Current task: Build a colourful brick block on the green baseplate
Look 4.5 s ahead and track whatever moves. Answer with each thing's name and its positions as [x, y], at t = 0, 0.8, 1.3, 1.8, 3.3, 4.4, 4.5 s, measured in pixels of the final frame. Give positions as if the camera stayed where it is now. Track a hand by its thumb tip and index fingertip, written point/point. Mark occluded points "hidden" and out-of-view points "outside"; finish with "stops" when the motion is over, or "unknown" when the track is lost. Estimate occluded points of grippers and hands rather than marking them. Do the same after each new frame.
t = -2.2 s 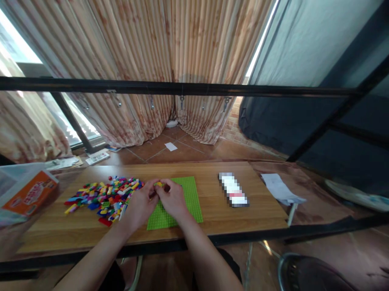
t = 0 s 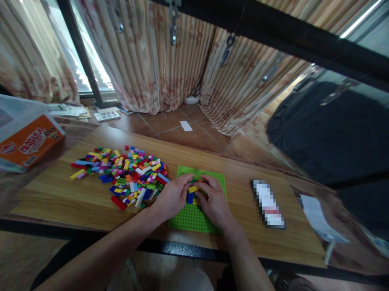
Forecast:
yellow brick: [193, 189] [195, 184] [196, 183] [206, 179] [198, 180] stops
right hand: [198, 192]/[192, 186] [197, 188]/[193, 182] [198, 187]/[195, 182] [211, 182]/[208, 178] [202, 182]/[198, 178] stops

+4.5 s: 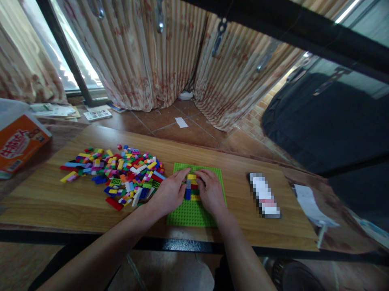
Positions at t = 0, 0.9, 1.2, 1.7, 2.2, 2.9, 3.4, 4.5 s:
left hand: [184, 184]/[191, 171] [183, 182]/[191, 172] [181, 180]/[188, 169] [178, 177]/[184, 166] [178, 175]/[183, 166] [162, 165]/[168, 155] [157, 162]/[163, 153] [169, 168]/[173, 162]
right hand: [198, 178]/[193, 173] [189, 184]/[189, 175] [188, 184]/[190, 175] [187, 183]/[189, 176] [187, 183]/[189, 176] [191, 179]/[191, 173] [190, 180]/[188, 176] [187, 180]/[186, 175]

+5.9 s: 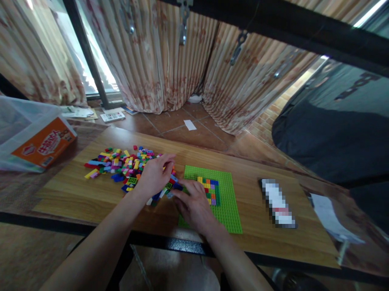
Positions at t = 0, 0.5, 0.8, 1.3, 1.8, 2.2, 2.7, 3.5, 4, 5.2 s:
grey brick: hidden [170, 198] [186, 189] [207, 179] stops
left hand: [172, 163]/[177, 158] [173, 163]/[178, 158] [174, 164]/[178, 159] [175, 165]/[179, 161] [175, 166]/[180, 161] [177, 167]/[182, 164] [192, 179]/[198, 174] [201, 188]/[206, 181] [200, 188]/[206, 181] [193, 180]/[201, 170]
right hand: [178, 199]/[170, 193] [174, 201]/[170, 196] [189, 192]/[186, 188] [210, 181]/[205, 177] [209, 181]/[204, 179] [208, 181]/[203, 179] [208, 182]/[203, 180] [211, 179]/[207, 180] [211, 179]/[207, 180] [210, 183]/[205, 176]

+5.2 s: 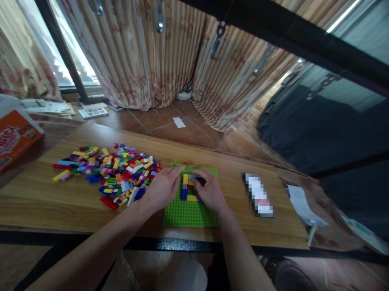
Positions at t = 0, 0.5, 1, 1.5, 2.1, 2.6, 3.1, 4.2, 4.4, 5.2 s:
left hand: [178, 178]/[187, 168] [183, 184]/[191, 173] [184, 185]/[191, 177] [185, 185]/[191, 178] [183, 185]/[190, 180] [184, 185]/[190, 181] [183, 186]/[190, 179] [183, 188]/[191, 180] [183, 188]/[191, 181] [143, 150]/[148, 142]
right hand: [195, 180]/[190, 173] [193, 180]/[186, 176] [191, 180]/[186, 176] [191, 180]/[186, 176] [191, 180]/[186, 176] [191, 180]/[186, 176] [196, 180]/[189, 174] [194, 180]/[189, 173] [194, 179]/[189, 173] [159, 196]/[153, 190]

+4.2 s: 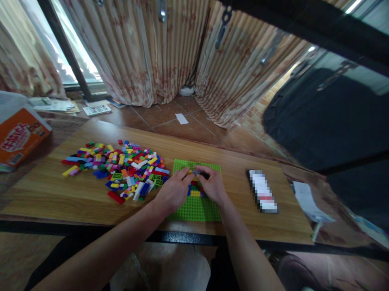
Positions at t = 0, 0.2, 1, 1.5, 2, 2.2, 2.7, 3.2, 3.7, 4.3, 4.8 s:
dark blue brick: [145, 189] [145, 189] [145, 189] [144, 189] [204, 164] [211, 168] [198, 181] [192, 180] stops
left hand: [187, 184]/[194, 176] [187, 184]/[195, 177] [147, 147]/[152, 139] [147, 147]/[152, 140] [157, 152]/[162, 146] [163, 156]/[168, 150] [173, 163]/[180, 161] [173, 164]/[180, 161] [173, 164]/[181, 162] [178, 171]/[186, 168] [184, 178]/[192, 174]
right hand: [198, 176]/[193, 169] [198, 175]/[192, 169] [163, 192]/[158, 185] [146, 196]/[145, 182] [201, 170]/[205, 162] [210, 174]/[211, 163] [198, 186]/[193, 175] [193, 186]/[192, 174] [194, 186]/[193, 177] [195, 185]/[194, 176] [201, 179]/[198, 175]

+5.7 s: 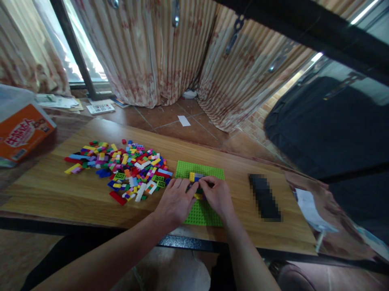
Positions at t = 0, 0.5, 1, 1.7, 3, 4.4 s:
left hand: [195, 198]/[198, 185] [195, 199]/[198, 185] [195, 191]/[196, 179] [173, 165]/[177, 158] [149, 148]/[153, 144] [153, 150]/[157, 146]
right hand: [201, 180]/[197, 183] [201, 180]/[196, 184] [207, 176]/[203, 179] [195, 187]/[193, 171] [162, 191]/[158, 180] [192, 183]/[185, 174]

